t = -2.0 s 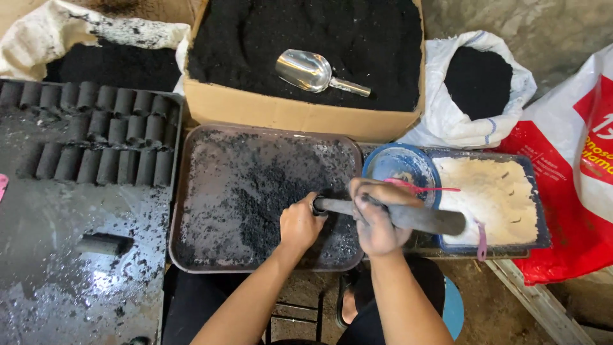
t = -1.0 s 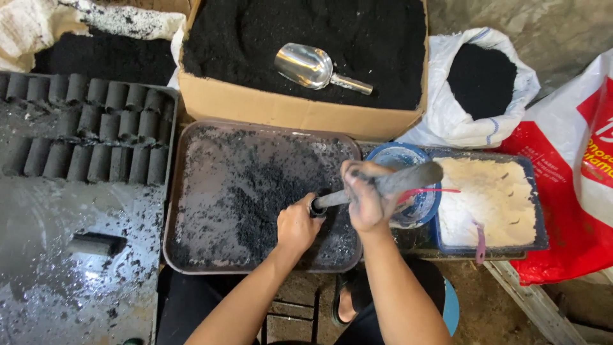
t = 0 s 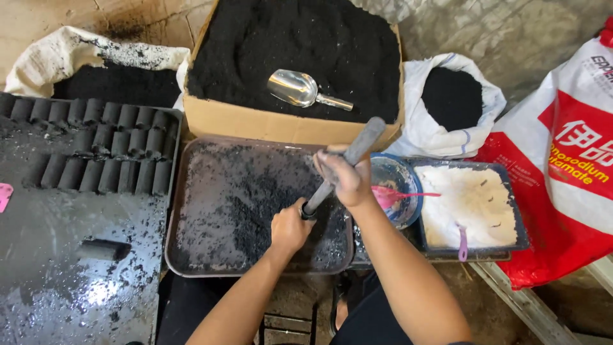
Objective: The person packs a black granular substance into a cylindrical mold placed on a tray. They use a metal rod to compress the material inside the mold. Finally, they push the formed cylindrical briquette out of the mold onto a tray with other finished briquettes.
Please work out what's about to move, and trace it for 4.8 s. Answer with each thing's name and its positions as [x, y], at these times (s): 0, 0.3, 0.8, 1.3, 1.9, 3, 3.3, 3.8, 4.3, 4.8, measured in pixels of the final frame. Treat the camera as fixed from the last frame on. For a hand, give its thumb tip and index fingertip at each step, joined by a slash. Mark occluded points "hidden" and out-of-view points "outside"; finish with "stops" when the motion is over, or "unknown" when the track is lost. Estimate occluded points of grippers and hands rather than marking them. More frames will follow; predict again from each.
gray metal rod: [343, 167] [356, 177] [361, 183] [363, 192] [362, 193] [353, 188] [356, 180] [358, 183] [351, 214] [347, 207]
right hand: [321, 153]/[326, 166] [339, 165]/[342, 178] [336, 175]/[345, 171] [333, 183]/[342, 186] [338, 183]/[346, 185] [331, 181]/[338, 176] [333, 172]/[343, 176] [332, 168]/[342, 190] [326, 197]/[332, 212] [325, 193]/[331, 210]

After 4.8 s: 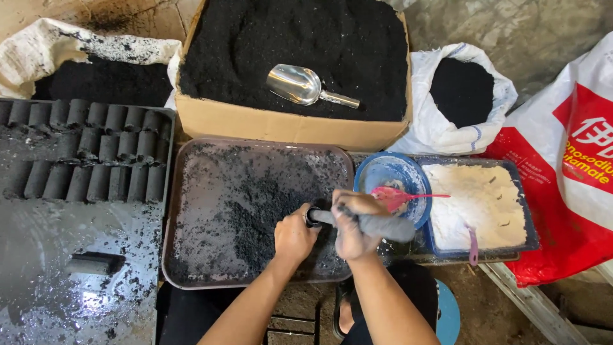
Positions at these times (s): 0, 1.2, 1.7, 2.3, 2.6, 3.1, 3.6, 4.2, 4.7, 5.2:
gray metal rod: [359, 222] [357, 191] [358, 201] [355, 204] [366, 222] [379, 220] [367, 210] [363, 197] [368, 199] [372, 216]
right hand: [334, 208]/[341, 225] [334, 179]/[338, 186] [347, 170]/[339, 203] [347, 168]/[341, 206] [359, 192]/[352, 216] [378, 192]/[370, 223] [368, 178]/[353, 209] [359, 168]/[343, 178] [358, 170]/[349, 194] [360, 182]/[357, 219]

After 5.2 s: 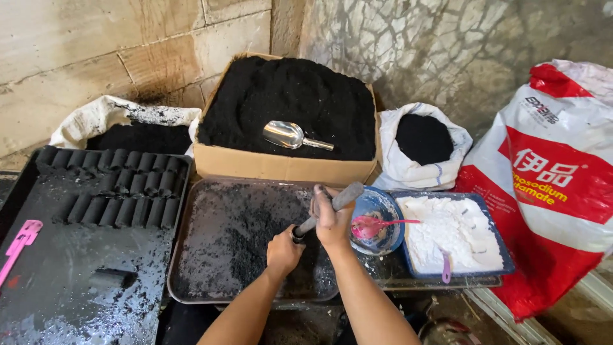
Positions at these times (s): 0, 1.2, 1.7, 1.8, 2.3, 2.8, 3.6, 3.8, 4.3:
gray metal rod: [328, 211] [317, 202] [308, 197] [309, 195] [317, 204] [311, 207] [358, 233] [355, 237] [358, 242]
metal tube mold: [296, 236] [295, 235] [296, 237] [296, 237] [295, 236] [296, 239] [289, 233] [283, 225] [250, 226]
left hand: [301, 243]/[299, 235] [301, 243]/[298, 233] [299, 244]/[298, 236] [299, 244]/[297, 237] [300, 245]/[295, 230] [301, 246]/[296, 236] [299, 241]/[291, 232] [296, 231]/[284, 226] [242, 215]/[249, 225]
right hand: [317, 186]/[317, 213] [306, 182]/[308, 203] [292, 179]/[295, 204] [290, 179]/[293, 202] [302, 194]/[308, 203] [293, 197]/[299, 204] [354, 214]/[344, 234] [353, 218]/[343, 240] [350, 230]/[348, 239]

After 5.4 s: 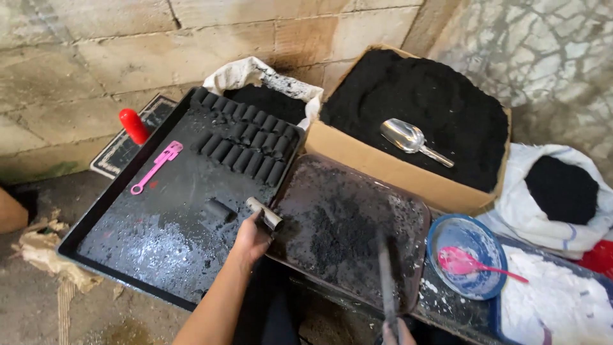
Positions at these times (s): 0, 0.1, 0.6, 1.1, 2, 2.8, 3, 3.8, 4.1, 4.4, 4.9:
gray metal rod: [387, 286] [358, 284] [304, 277] [293, 269] [291, 264] [289, 265] [287, 264] [285, 265] [284, 264] [282, 263] [280, 260]
metal tube mold: [264, 213] [258, 214] [253, 211] [250, 210] stops
left hand: [262, 209]/[275, 209] [256, 211]/[266, 210] [248, 206]/[258, 206] [248, 207]/[255, 208] [246, 204]/[256, 206] [248, 207]/[255, 212] stops
right hand: [383, 324]/[382, 322] [370, 327]/[370, 317] [315, 302]/[330, 301] [308, 294]/[318, 290] [308, 290]/[319, 283] [305, 292]/[317, 285] [304, 290]/[315, 286] [299, 289]/[310, 284] [298, 287]/[309, 284] [295, 286]/[305, 282] [292, 282]/[302, 279]

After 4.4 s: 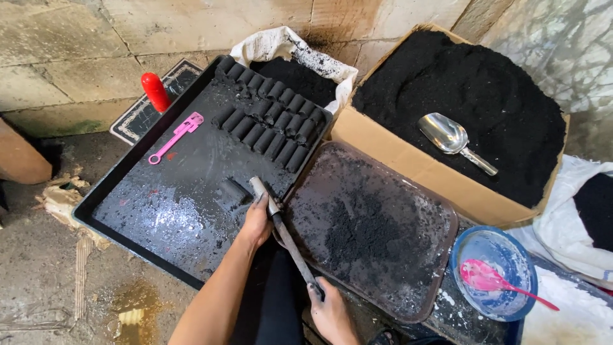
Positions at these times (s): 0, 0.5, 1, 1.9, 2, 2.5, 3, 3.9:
gray metal rod: [297, 256] [296, 252] [294, 250] [289, 245] [288, 244] [291, 239] [290, 237] [350, 271]
metal tube mold: [263, 194] [266, 196] [266, 197] [263, 196] [263, 195] [270, 201] [272, 204] [341, 222]
left hand: [266, 193]/[273, 196] [268, 194]/[275, 194] [269, 195]/[276, 193] [266, 195]/[270, 192] [266, 194]/[271, 192] [273, 199]/[279, 200] [274, 201]/[280, 202] [345, 219]/[349, 216]
right hand: [309, 282]/[318, 278] [306, 278]/[315, 274] [304, 274]/[315, 269] [298, 266]/[309, 261] [298, 266]/[308, 261] [297, 253]/[301, 250] [293, 245]/[289, 253] [355, 282]/[359, 277]

